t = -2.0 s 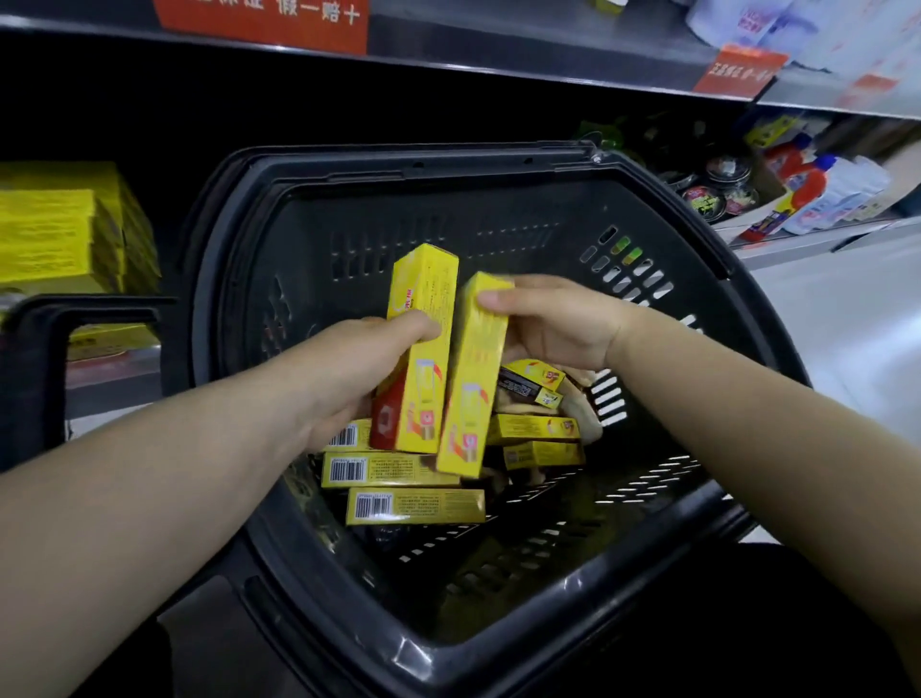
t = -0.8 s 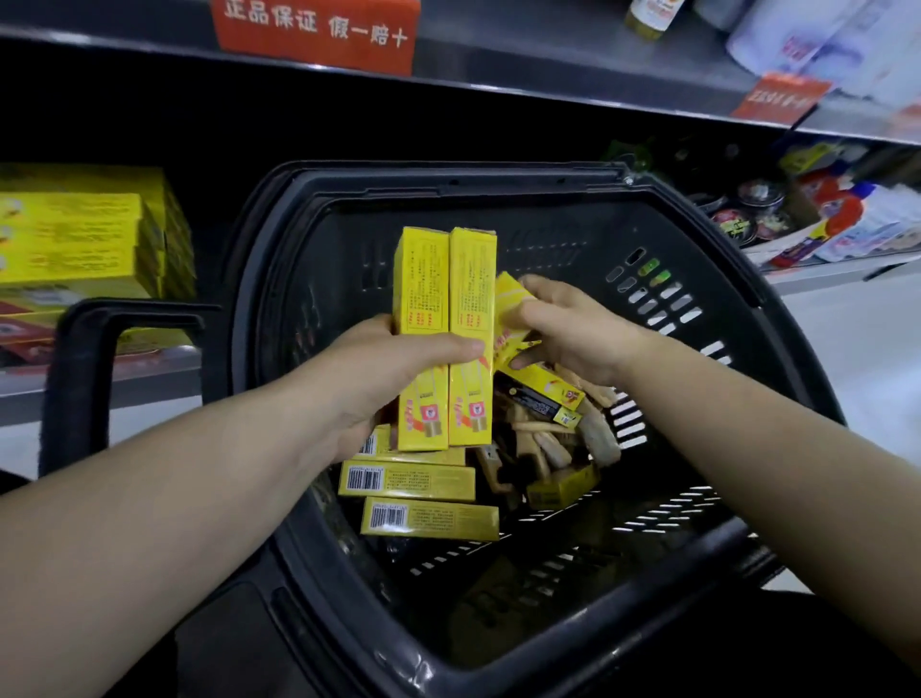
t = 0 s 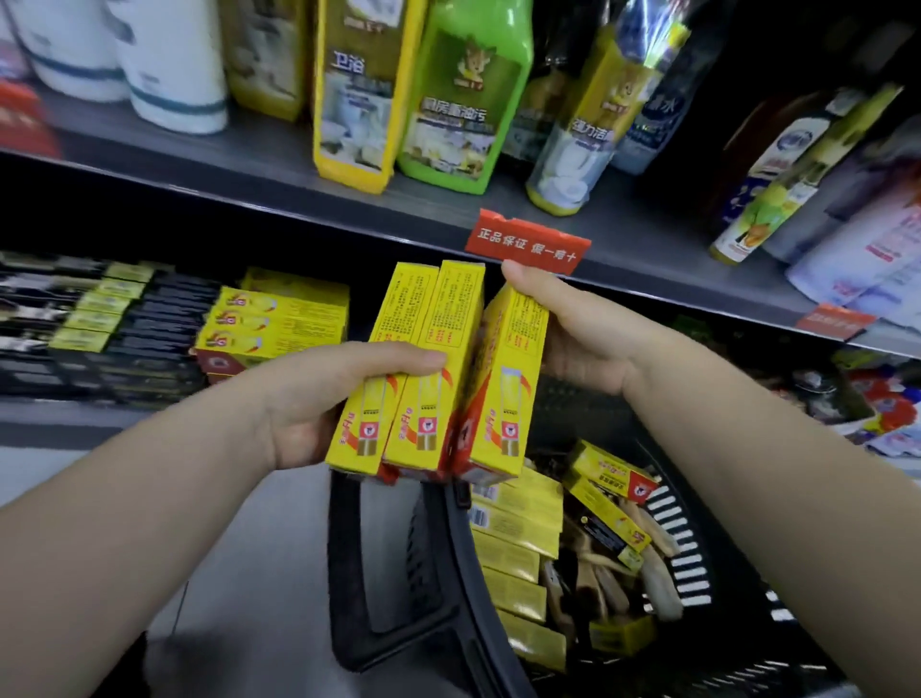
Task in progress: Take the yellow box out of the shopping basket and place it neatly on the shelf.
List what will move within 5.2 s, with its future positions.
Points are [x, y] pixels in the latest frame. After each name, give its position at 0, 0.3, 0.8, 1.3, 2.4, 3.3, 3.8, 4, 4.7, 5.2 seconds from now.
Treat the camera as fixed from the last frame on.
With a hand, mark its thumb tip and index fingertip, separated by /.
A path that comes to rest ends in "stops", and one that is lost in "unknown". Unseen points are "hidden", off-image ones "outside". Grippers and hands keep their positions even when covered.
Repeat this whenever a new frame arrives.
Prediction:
yellow shoe polish box: [383, 370] [229, 358] [176, 348] [193, 346] [220, 331] [295, 262] [291, 258] [294, 256] stops
yellow shoe polish box: [436, 367] [288, 350] [223, 329] [235, 328] [300, 274] [294, 272] stops
yellow shoe polish box: [502, 381] [367, 320] [319, 264] [283, 288] stops
left hand: [436, 373]/[448, 386] [287, 335]/[292, 355] [226, 319]/[227, 336] [242, 317]/[242, 336] [250, 306]/[244, 325] [212, 271]/[213, 270] [278, 356]/[265, 325] [280, 359]/[269, 324] [499, 418]/[508, 402] [591, 496]/[597, 490]
right hand: [497, 272]/[471, 312] [401, 250]/[398, 289] [354, 248]/[358, 265] [298, 301]/[307, 287] [318, 264]/[326, 269] [312, 273]/[332, 241] [312, 266]/[309, 251] [317, 273]/[325, 246] [521, 401]/[513, 397] [627, 542]/[624, 505]

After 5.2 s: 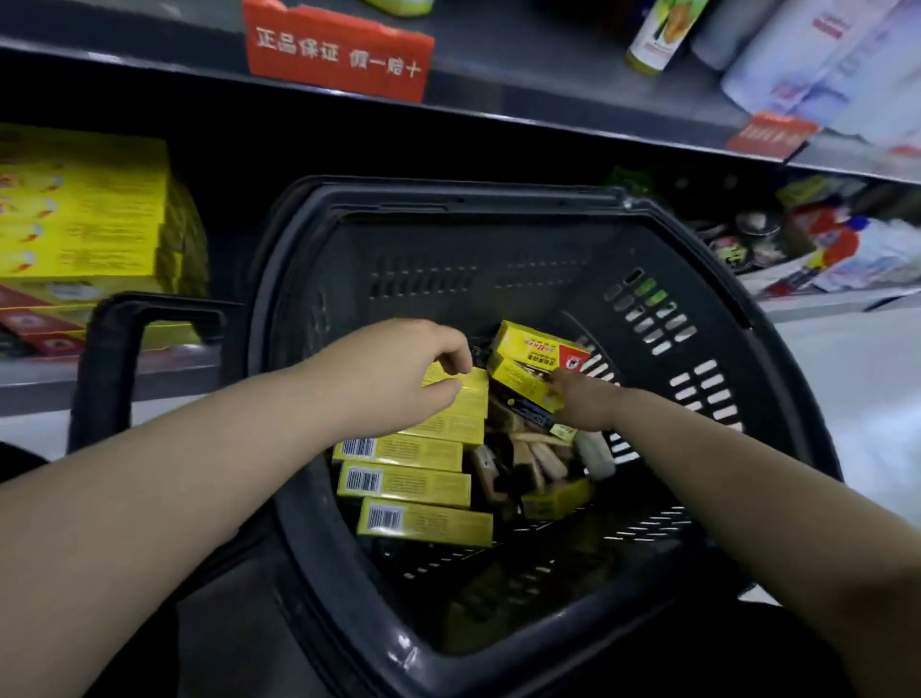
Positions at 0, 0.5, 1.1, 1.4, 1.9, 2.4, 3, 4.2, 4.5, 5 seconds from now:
yellow shoe polish box: [543, 350] [509, 358] [423, 330] [423, 329] [411, 327] [415, 337] [377, 280] outside outside outside
yellow shoe polish box: [525, 383] [527, 364] [528, 346] [526, 344] [458, 332] [462, 340] [428, 262] outside outside outside
yellow shoe polish box: [557, 499] [557, 499] [557, 499] [557, 499] [557, 499] [556, 510] [517, 313] [136, 262] [148, 563] [148, 563]
left hand: [467, 377]/[480, 370] [474, 385]/[448, 349] [466, 344]/[428, 321] [463, 314]/[445, 327] [465, 339]/[453, 327] [462, 350]/[451, 331] [433, 269]/[446, 290] outside outside outside
right hand: [553, 417]/[552, 381] [506, 358]/[525, 361] [554, 374]/[551, 335] [536, 360]/[548, 333] [474, 285]/[466, 335] [564, 506]/[520, 492] [498, 210]/[462, 242] [65, 208]/[90, 199] [76, 229]/[76, 194] [31, 268]/[27, 248]

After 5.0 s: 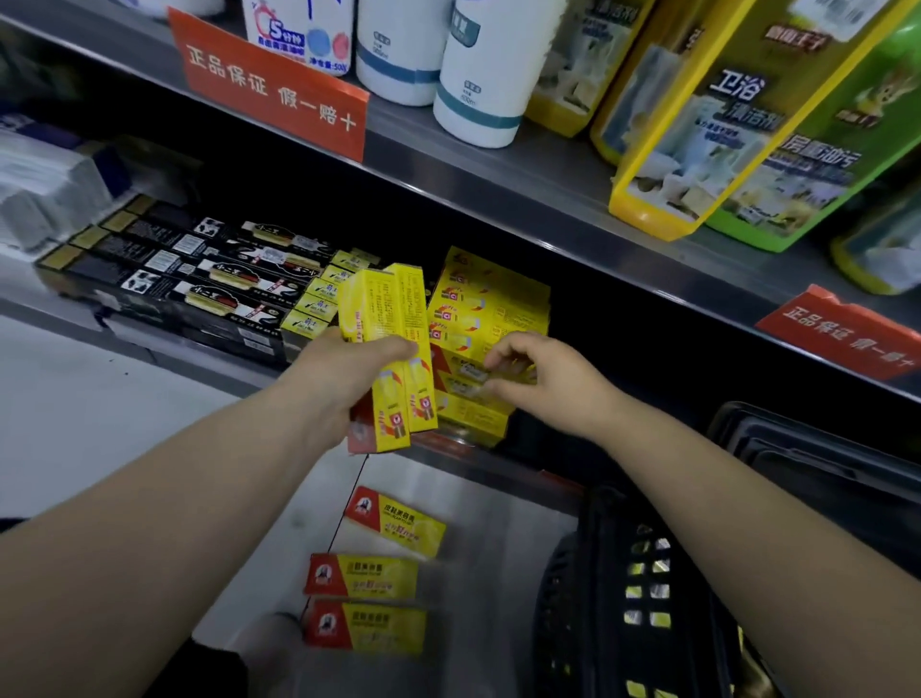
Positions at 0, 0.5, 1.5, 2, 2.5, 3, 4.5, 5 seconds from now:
yellow shoe polish box: [374, 360] [484, 400] [262, 423] [307, 390] [310, 392] [314, 385] [313, 373] [319, 376]
yellow shoe polish box: [413, 347] [522, 395] [314, 423] [352, 387] [358, 389] [361, 381] [361, 367] [364, 373]
yellow shoe polish box: [394, 521] [394, 521] [389, 520] [450, 402] [448, 396] [444, 395] [417, 407] [405, 412]
left hand: [416, 345]/[397, 340] [528, 399]/[485, 375] [314, 434]/[302, 399] [353, 391]/[331, 362] [355, 395]/[336, 366] [362, 388]/[341, 358] [361, 371]/[342, 343] [366, 381]/[349, 350]
right hand: [477, 387]/[483, 371] [509, 488]/[525, 483] [405, 540]/[415, 505] [480, 429]/[487, 398] [467, 416]/[505, 397] [461, 431]/[491, 407] [461, 413]/[472, 378] [402, 505]/[405, 487]

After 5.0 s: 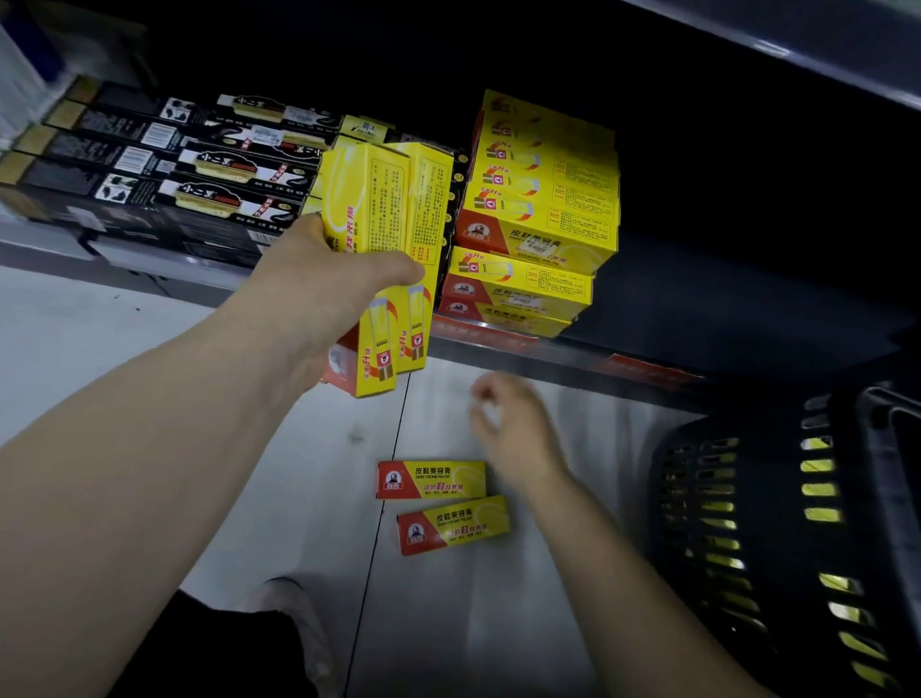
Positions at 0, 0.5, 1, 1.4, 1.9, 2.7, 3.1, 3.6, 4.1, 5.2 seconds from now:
yellow shoe polish box: [366, 268] [368, 272] [386, 274] [412, 285] [376, 257] [379, 254] [383, 260] [387, 265] [423, 300] [389, 261]
yellow shoe polish box: [419, 258] [425, 261] [442, 264] [466, 276] [428, 243] [432, 240] [434, 245] [441, 255] [479, 294] [442, 240]
yellow shoe polish box: [453, 525] [453, 525] [453, 525] [453, 525] [453, 525] [453, 525] [453, 525] [446, 528] [561, 345] [532, 213]
yellow shoe polish box: [432, 479] [422, 453] [562, 360] [581, 357] [564, 259] [526, 248] [529, 253] [541, 265] stops
left hand: [425, 266]/[395, 232] [427, 269]/[392, 236] [447, 267]/[413, 234] [470, 282]/[442, 250] [435, 246]/[396, 218] [431, 243]/[396, 215] [436, 248]/[398, 219] [443, 260]/[408, 229] [484, 300]/[459, 268] [445, 227]/[409, 213]
right hand: [468, 408]/[468, 390] [420, 474]/[430, 439] [526, 376]/[551, 338] [583, 314]/[520, 311] [556, 286]/[567, 241] [497, 287]/[514, 231] [503, 282]/[532, 224] [464, 532]/[451, 484] [564, 359]/[505, 345] [542, 244]/[560, 175]

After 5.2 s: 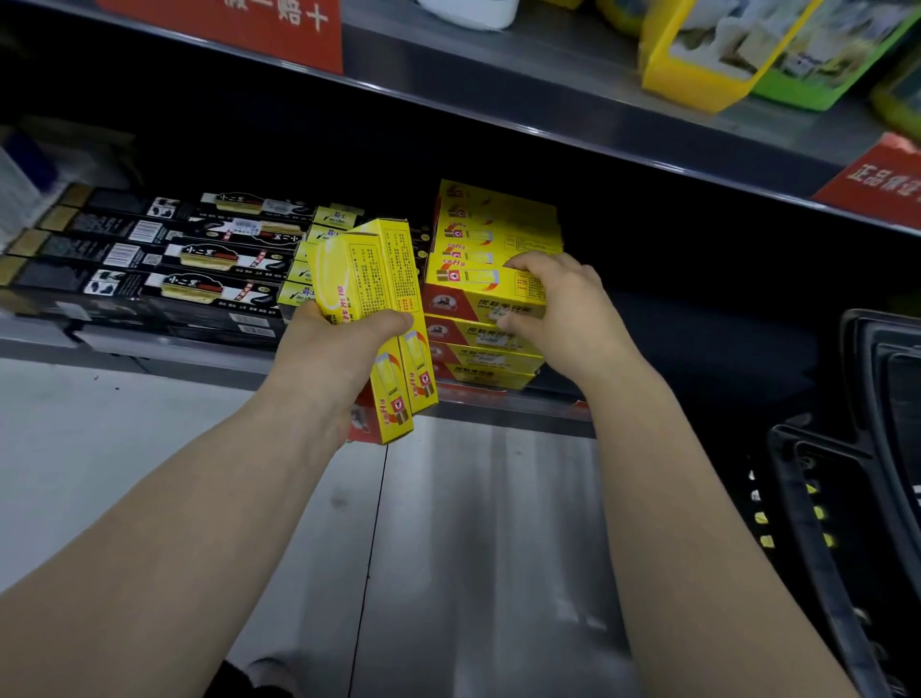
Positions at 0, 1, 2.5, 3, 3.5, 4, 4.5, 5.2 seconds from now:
yellow shoe polish box: [360, 338] [414, 354] [425, 331] [465, 344] [559, 204] [504, 225] [510, 228] [607, 238]
yellow shoe polish box: [407, 317] [492, 341] [498, 252] stops
yellow shoe polish box: [486, 286] hidden [509, 288] stops
left hand: [408, 306]/[377, 295] [507, 359]/[498, 342] [459, 271]/[458, 292] [529, 320]/[508, 307] [462, 330]/[447, 218] [461, 315]/[465, 234] [464, 321]/[461, 233] outside
right hand: [498, 312]/[508, 252] [519, 319]/[482, 171] [535, 335]/[532, 237] [501, 332]/[462, 253] [590, 231]/[604, 170] [534, 234]/[519, 208] [538, 249]/[549, 205] [912, 456]/[908, 458]

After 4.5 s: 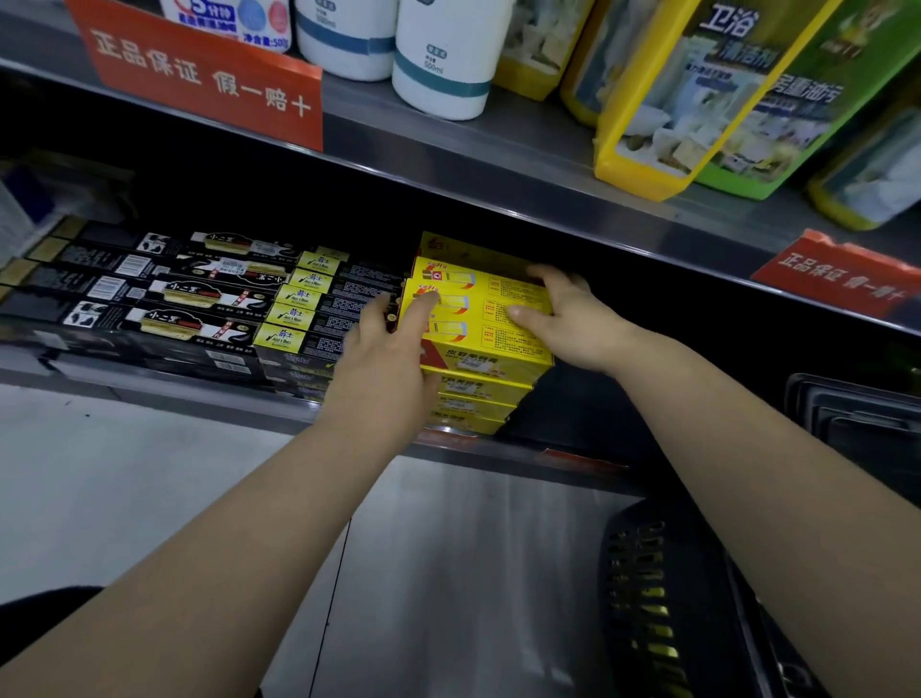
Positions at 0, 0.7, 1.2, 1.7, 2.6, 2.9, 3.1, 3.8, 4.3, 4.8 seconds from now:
black box with yellow end: hidden outside outside [889, 650] outside outside outside outside outside [340, 394]
black box with yellow end: hidden hidden hidden outside outside outside outside outside hidden [704, 615]
left hand: [432, 371]/[433, 288] [889, 572]/[888, 537] outside [888, 591]/[894, 595] outside/[846, 513] outside/[862, 511] outside/[883, 515] outside outside/[884, 469] [374, 352]/[321, 324]
right hand: [507, 305]/[520, 263] [850, 524]/[845, 525] [826, 610]/[817, 554] [838, 630]/[831, 586] [884, 554]/[909, 558] [848, 540]/[841, 537] [836, 595]/[828, 552] outside/[898, 481] [906, 451]/[862, 401] [532, 324]/[542, 367]

